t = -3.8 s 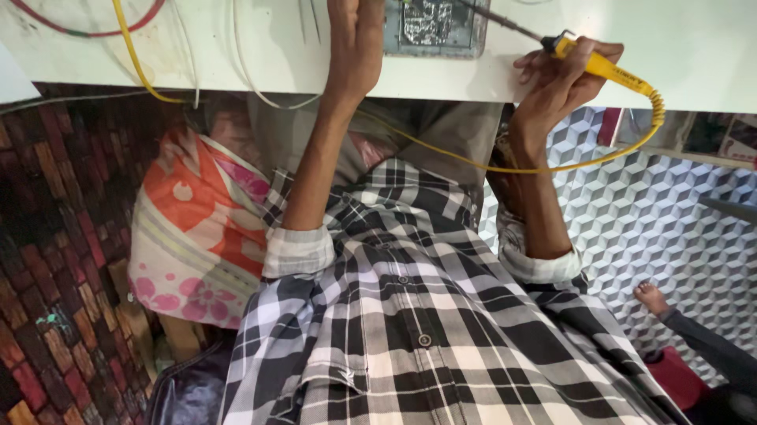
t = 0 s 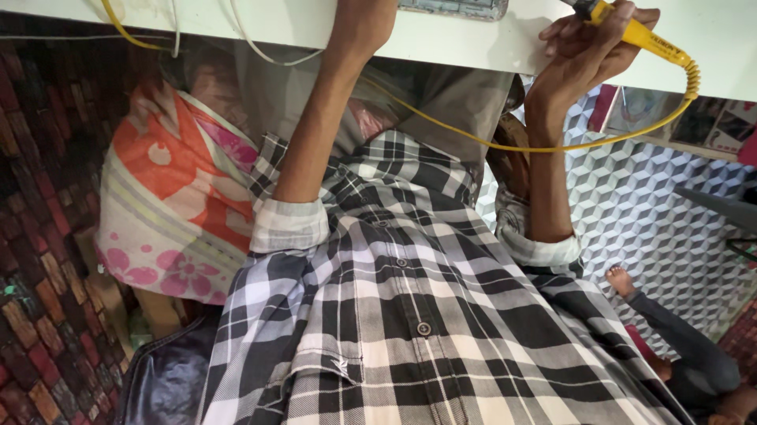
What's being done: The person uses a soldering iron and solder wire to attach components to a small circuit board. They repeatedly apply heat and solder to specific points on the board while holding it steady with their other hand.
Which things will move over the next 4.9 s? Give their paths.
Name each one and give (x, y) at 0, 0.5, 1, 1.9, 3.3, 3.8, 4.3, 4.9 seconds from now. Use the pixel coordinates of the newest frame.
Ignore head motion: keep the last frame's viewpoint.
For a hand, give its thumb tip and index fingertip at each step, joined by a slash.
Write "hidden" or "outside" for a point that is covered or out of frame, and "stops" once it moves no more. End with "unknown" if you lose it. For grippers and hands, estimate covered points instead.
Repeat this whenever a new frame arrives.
yellow soldering iron: (617, 21) (623, 20) (629, 18) (598, 20) (599, 10) (597, 8) (598, 11) (588, 3)
right hand: (631, 16)/(607, 24) (637, 20)/(617, 16) (641, 21)/outside outside/(591, 6) outside outside outside outside

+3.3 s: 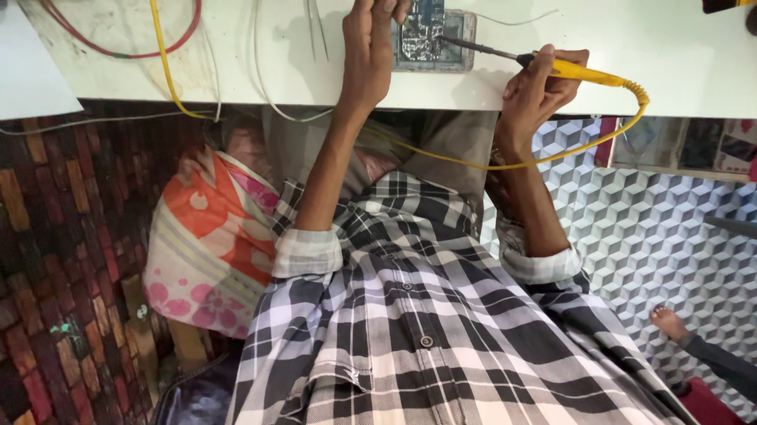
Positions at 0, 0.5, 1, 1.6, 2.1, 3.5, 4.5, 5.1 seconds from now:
black and green screwdriver: hidden outside outside outside outside outside (410, 10) (404, 16)
left hand: outside/(395, 12) outside outside outside outside outside/(409, 9) outside/(406, 7) outside/(403, 9)
right hand: (552, 48)/(548, 58) (553, 45)/(549, 56) (555, 51)/(548, 59) (538, 48)/(536, 54) (540, 46)/(538, 49) (556, 41)/(548, 53) (547, 39)/(545, 49) (534, 38)/(535, 47)

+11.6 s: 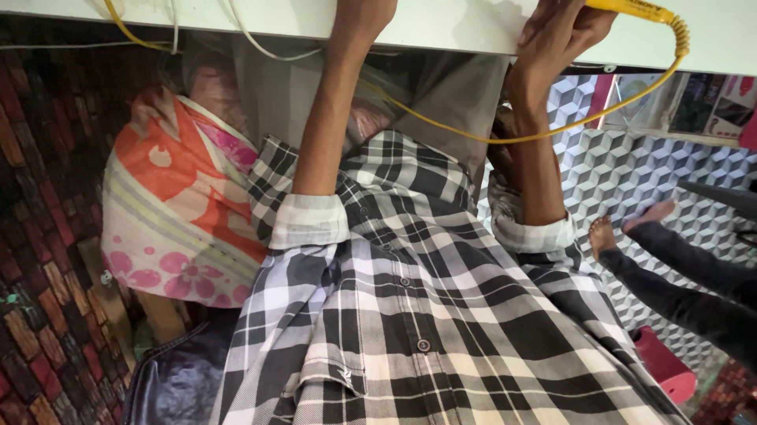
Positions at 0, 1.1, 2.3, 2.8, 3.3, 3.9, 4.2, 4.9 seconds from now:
yellow soldering iron: (601, 4) outside outside outside outside outside outside outside

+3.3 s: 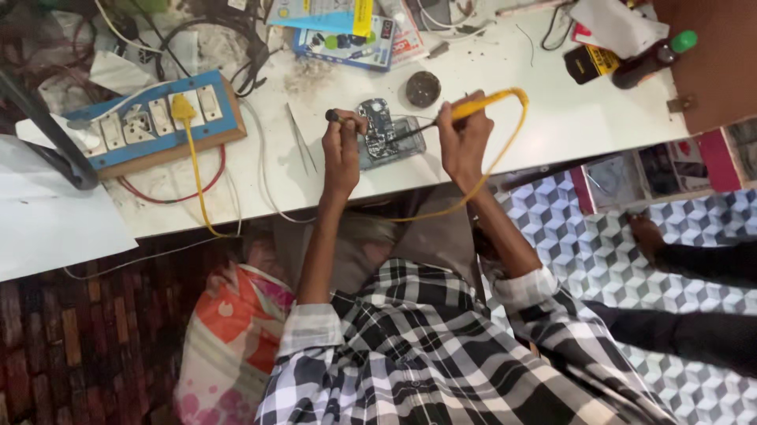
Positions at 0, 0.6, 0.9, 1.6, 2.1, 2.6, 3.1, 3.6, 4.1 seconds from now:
yellow soldering iron: (459, 112) (471, 130) (470, 134) (467, 130) (461, 127) (492, 119) (486, 124) (491, 123) (502, 122)
left hand: (352, 117)/(362, 124) (340, 112)/(350, 116) (341, 111)/(353, 115) (342, 108)/(354, 112) (346, 112)/(357, 118) (341, 108)/(353, 112) stops
right hand: (448, 102)/(455, 109) (467, 120)/(471, 124) (465, 120)/(468, 125) (460, 120)/(466, 126) (454, 119)/(458, 127) (490, 107)/(489, 118) (481, 111)/(482, 123) (489, 108)/(486, 121) (499, 108)/(497, 118)

